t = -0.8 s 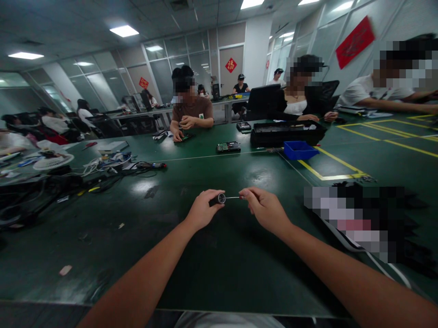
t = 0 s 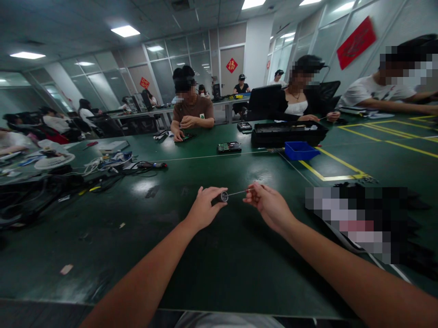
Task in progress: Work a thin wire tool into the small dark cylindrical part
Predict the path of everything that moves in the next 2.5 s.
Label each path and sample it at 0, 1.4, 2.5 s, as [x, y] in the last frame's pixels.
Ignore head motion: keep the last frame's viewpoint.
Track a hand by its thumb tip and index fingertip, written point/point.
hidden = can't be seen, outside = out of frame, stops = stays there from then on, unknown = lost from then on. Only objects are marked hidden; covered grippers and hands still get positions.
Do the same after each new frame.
small dark cylindrical part: [221, 198] [215, 194] [194, 186]
left hand: [224, 203]/[228, 191] [218, 200]/[219, 188] [205, 184]/[203, 182]
right hand: [253, 182]/[249, 188] [247, 190]/[244, 192] [247, 191]/[244, 193]

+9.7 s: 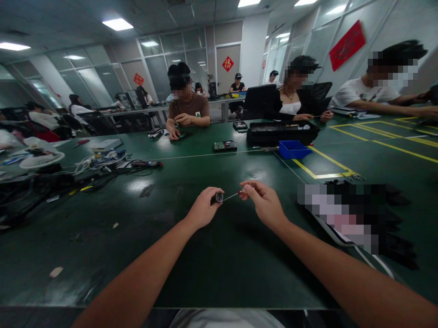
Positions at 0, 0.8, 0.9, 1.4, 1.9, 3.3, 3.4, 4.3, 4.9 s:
right hand: [244, 185]/[240, 186] [246, 181]/[242, 185] [246, 181]/[242, 185] [241, 186]/[249, 200] [239, 190]/[235, 195] [250, 180]/[247, 186] [251, 179]/[247, 185] [242, 190]/[239, 192] [242, 189]/[239, 190]

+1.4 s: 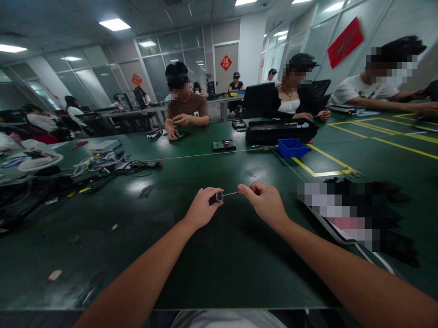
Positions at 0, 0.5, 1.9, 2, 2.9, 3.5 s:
left hand: [221, 202]/[224, 191] [219, 201]/[222, 191] [220, 199]/[224, 188] [220, 200]/[224, 189] [220, 202]/[224, 192] [221, 204]/[219, 201]
right hand: [240, 185]/[248, 199] [238, 189]/[234, 195] [249, 179]/[247, 186] [250, 179]/[247, 184] [241, 189]/[239, 191] [241, 188]/[238, 190]

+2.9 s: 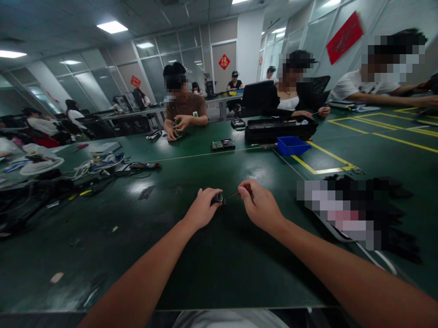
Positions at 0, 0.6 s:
left hand: [219, 202]/[223, 192] [221, 203]/[219, 201]

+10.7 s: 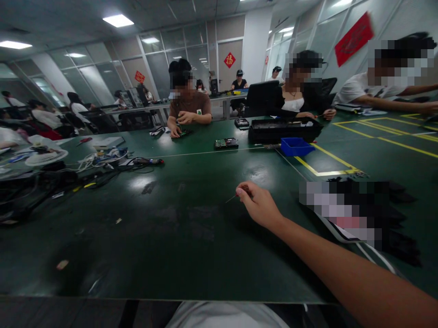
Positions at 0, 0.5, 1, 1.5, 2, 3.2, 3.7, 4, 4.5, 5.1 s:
small dark cylindrical part: hidden hidden hidden [185, 196] [223, 198] [221, 198] stops
thin wire tool with red handle: [235, 197] [234, 197] [235, 195] [239, 189] [244, 188] [238, 193] [238, 193] [238, 195] [239, 189] [238, 189]
right hand: [238, 190]/[235, 192] [238, 190]/[235, 192] [239, 188]/[237, 191] [244, 184]/[241, 184] [257, 179]/[253, 180] [242, 190]/[244, 190] [245, 187]/[240, 181] [244, 188]/[238, 186] [250, 178]/[246, 182] [249, 181]/[245, 184]

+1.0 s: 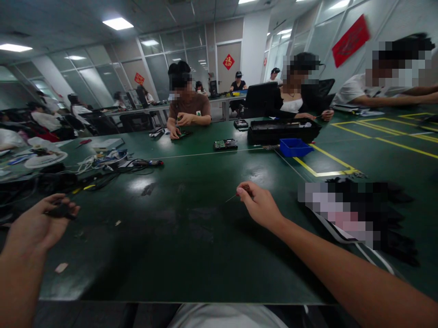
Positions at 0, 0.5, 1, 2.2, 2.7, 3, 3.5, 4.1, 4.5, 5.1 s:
small dark cylindrical part: hidden [184, 197] [223, 198] [220, 199] [220, 200] [220, 199] [219, 198] [219, 198] [219, 200] [223, 205]
thin wire tool with red handle: [235, 196] [238, 189] [243, 188] [237, 194] [238, 194] [237, 196] [239, 189] [238, 190] [238, 191] [235, 196]
right hand: [239, 189]/[236, 191] [243, 185]/[241, 185] [256, 180]/[252, 181] [241, 190]/[243, 191] [245, 188]/[239, 182] [244, 189]/[237, 187] [249, 179]/[245, 183] [248, 182]/[244, 185] [246, 186]/[242, 188] [240, 190]/[237, 192]

